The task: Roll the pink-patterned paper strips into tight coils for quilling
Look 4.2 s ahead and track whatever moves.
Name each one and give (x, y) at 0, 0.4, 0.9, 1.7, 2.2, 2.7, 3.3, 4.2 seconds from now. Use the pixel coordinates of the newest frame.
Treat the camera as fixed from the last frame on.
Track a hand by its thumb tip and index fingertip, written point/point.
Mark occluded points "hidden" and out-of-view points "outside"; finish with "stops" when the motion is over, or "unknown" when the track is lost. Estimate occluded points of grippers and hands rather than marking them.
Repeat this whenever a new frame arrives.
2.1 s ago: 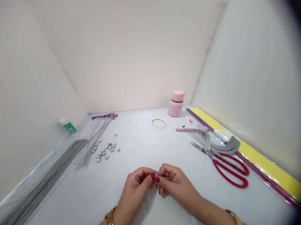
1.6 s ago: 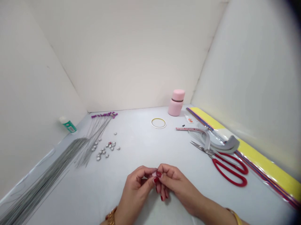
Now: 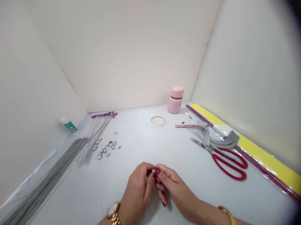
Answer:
small folded pink-patterned paper strip: (154, 171) (156, 176) (158, 178) (156, 177) (157, 176) (158, 181) (157, 179) (158, 176)
left hand: (154, 173)/(158, 176) (153, 175)/(153, 185) (152, 177)/(154, 189) (153, 177)/(156, 188) (154, 178)/(154, 186) (152, 181)/(154, 191) (154, 181)/(156, 189) (155, 181)/(156, 185)
right hand: (156, 168)/(160, 182) (157, 171)/(162, 186) (157, 172)/(160, 188) (156, 173)/(162, 190) (157, 170)/(163, 187) (159, 174)/(164, 192) (159, 172)/(162, 190) (159, 169)/(164, 186)

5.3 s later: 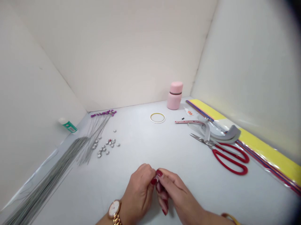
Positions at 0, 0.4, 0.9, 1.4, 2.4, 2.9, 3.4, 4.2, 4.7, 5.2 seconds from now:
small folded pink-patterned paper strip: (157, 178) (158, 180) (157, 176) (156, 177) (158, 181) (160, 184) (157, 175) (157, 181) (156, 180) (158, 180)
left hand: (155, 177)/(157, 191) (155, 179)/(157, 193) (152, 174)/(158, 185) (155, 178)/(156, 187) (156, 183)/(156, 190) (157, 184)/(160, 192) (155, 178)/(155, 181) (152, 179)/(153, 192) (154, 178)/(157, 192) (154, 180)/(155, 194)
right hand: (157, 171)/(159, 189) (158, 173)/(161, 192) (156, 166)/(161, 185) (157, 169)/(160, 187) (158, 175)/(160, 194) (160, 173)/(161, 192) (156, 166)/(159, 181) (157, 172)/(158, 191) stops

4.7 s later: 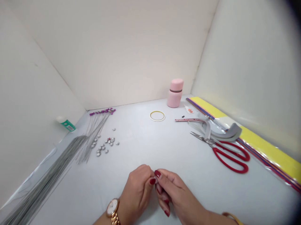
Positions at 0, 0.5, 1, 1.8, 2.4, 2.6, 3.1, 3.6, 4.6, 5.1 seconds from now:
small folded pink-patterned paper strip: (155, 179) (158, 179) (155, 177) (158, 184) (151, 174) (153, 177) (153, 180) (153, 179) stops
left hand: (153, 177)/(156, 191) (154, 178)/(154, 193) (150, 174)/(153, 183) (154, 181)/(155, 194) (147, 171)/(150, 185) (149, 173)/(151, 189) (150, 175)/(154, 191) (149, 172)/(151, 186) (151, 173)/(153, 186) (151, 175)/(154, 190)
right hand: (156, 169)/(159, 190) (158, 171)/(158, 191) (156, 169)/(159, 188) (158, 174)/(159, 193) (155, 175)/(161, 192) (154, 177)/(161, 193) (154, 177)/(160, 194) (156, 176)/(156, 186) stops

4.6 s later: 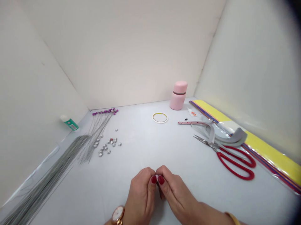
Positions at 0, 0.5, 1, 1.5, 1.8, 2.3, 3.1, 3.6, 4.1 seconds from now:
left hand: (154, 176)/(157, 189) (154, 178)/(158, 194) (154, 175)/(157, 181) (155, 181)/(156, 193) (154, 183)/(157, 197) (153, 181)/(157, 191) (156, 178)/(157, 188) (159, 175)/(152, 188) (154, 171)/(155, 184)
right hand: (159, 176)/(160, 189) (158, 178)/(161, 192) (161, 175)/(158, 181) (162, 182)/(160, 191) (164, 185)/(164, 197) (163, 179)/(156, 180) (161, 179)/(160, 186) unknown

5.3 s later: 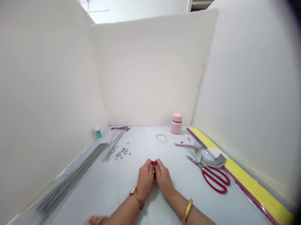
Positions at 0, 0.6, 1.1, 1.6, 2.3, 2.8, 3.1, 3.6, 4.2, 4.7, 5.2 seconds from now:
right hand: (155, 162)/(155, 170) (156, 163)/(155, 170) (157, 164)/(155, 171) (156, 163)/(154, 167) (157, 164)/(155, 165) (158, 166)/(155, 170) (158, 166)/(156, 171) (157, 166)/(155, 172) (157, 166)/(156, 174) (155, 162)/(154, 164) (156, 159)/(155, 165)

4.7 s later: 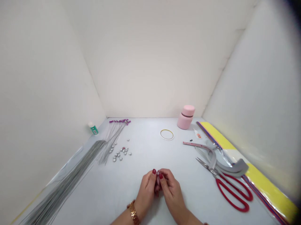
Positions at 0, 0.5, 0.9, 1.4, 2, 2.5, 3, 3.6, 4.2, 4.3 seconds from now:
left hand: (155, 170)/(157, 185) (157, 170)/(158, 186) (156, 169)/(160, 186) (161, 175)/(163, 184) (157, 174)/(160, 172) (157, 175)/(160, 177) (156, 172)/(163, 172) stops
right hand: (160, 176)/(159, 177) (162, 172)/(161, 178) (162, 171)/(161, 178) (162, 170)/(162, 175) (162, 171)/(160, 174) (161, 171)/(159, 175) (161, 170)/(159, 178) (161, 171)/(159, 179) (162, 172)/(161, 182) (162, 172)/(160, 182)

